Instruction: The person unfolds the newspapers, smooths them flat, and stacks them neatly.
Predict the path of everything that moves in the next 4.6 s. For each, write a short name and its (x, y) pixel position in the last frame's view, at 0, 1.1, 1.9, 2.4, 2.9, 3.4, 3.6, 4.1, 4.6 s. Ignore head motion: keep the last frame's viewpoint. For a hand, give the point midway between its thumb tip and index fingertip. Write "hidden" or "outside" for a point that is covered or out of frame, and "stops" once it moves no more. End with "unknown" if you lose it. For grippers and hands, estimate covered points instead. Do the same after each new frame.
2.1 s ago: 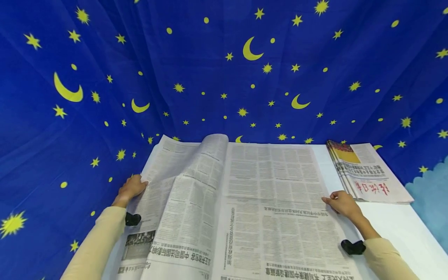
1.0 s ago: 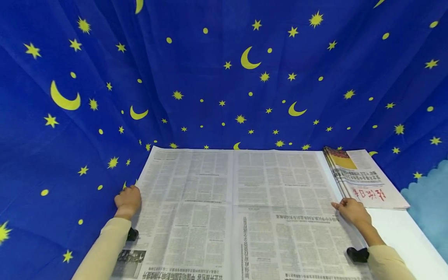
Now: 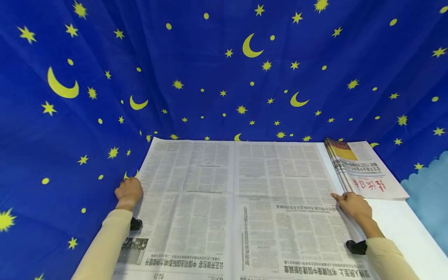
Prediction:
printed newspaper: (234, 198) (234, 184) stops
newspaper with red masthead: (362, 168) (362, 168) (362, 167) (351, 174) (324, 182) (306, 185) (299, 185) (276, 189) (263, 193)
left hand: (130, 184) (250, 176) (308, 182) (309, 191) (310, 191) (295, 195) (290, 196) (266, 200) (248, 204)
right hand: (337, 199) (353, 178) (357, 188) (344, 194) (315, 203) (298, 200) (297, 202) (300, 204) (289, 203)

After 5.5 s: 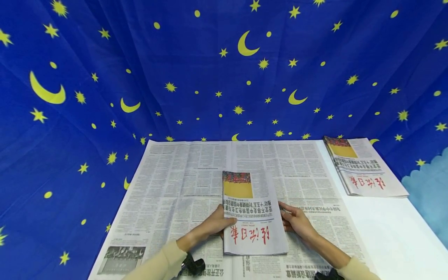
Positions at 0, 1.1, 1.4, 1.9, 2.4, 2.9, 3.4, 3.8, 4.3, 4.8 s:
left hand: (233, 213) (228, 213) (228, 214) (250, 201) (253, 210) (236, 209) (205, 208) (191, 209) (190, 215) (193, 209)
right hand: (278, 207) (273, 208) (270, 209) (260, 212) (256, 210) (263, 212) (283, 211) (291, 212) (294, 213) (308, 203)

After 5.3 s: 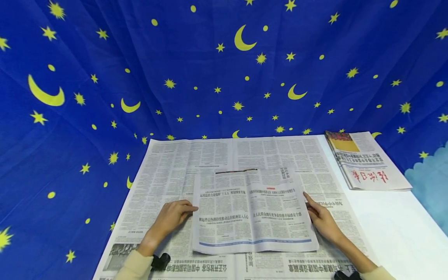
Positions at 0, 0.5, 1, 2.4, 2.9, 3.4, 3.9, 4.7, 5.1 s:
newspaper with red masthead: (249, 209) (247, 212) (246, 219) (243, 217) (242, 214) (246, 210) (247, 199) (247, 194) (246, 194)
left hand: (193, 210) (188, 209) (183, 213) (179, 212) (184, 211) (180, 205) (184, 190) (191, 179) (195, 185)
right hand: (303, 202) (302, 212) (302, 223) (301, 223) (301, 218) (304, 205) (309, 179) (295, 174) (295, 181)

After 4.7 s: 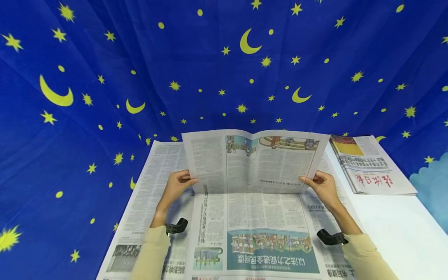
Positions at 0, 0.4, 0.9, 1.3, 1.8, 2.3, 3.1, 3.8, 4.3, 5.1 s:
left hand: (195, 180) (199, 186) (200, 186) (199, 185) (198, 187) (196, 192) (195, 195) (258, 196) (288, 195) (289, 190)
right hand: (299, 177) (299, 184) (299, 186) (298, 187) (297, 185) (295, 190) (297, 194) stops

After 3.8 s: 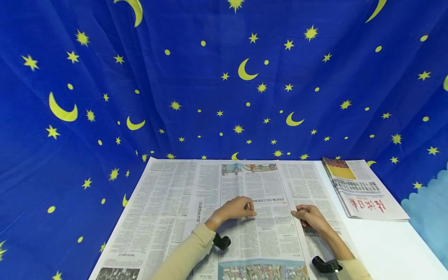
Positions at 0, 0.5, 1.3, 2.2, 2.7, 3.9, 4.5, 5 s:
newspaper with red masthead: (243, 218) (241, 217) (241, 217) (243, 217) (248, 217) (223, 220) (210, 223) (221, 222)
left hand: (253, 214) (283, 214) (284, 209) (277, 203) (255, 190) (164, 204) (134, 210) (121, 210)
right hand: (290, 213) (288, 214) (289, 215) (291, 215) (294, 217) (297, 218) (312, 220) (328, 223)

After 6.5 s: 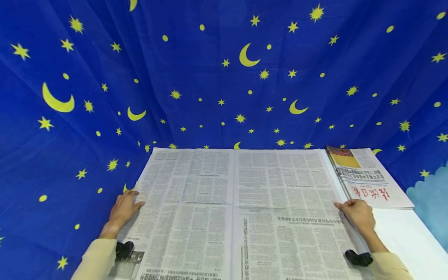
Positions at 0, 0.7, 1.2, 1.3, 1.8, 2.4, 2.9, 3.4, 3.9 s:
newspaper with red masthead: (365, 177) (365, 177) (365, 177) (365, 177) (365, 177) (365, 177) (365, 176) (363, 177) (347, 181)
left hand: (138, 199) (137, 199) (145, 194) (154, 192) (211, 185) (251, 185) (278, 188) (297, 196) (295, 196)
right hand: (340, 208) (340, 209) (342, 211) (344, 210) (353, 196) (354, 198) (355, 198) (355, 193) (341, 195)

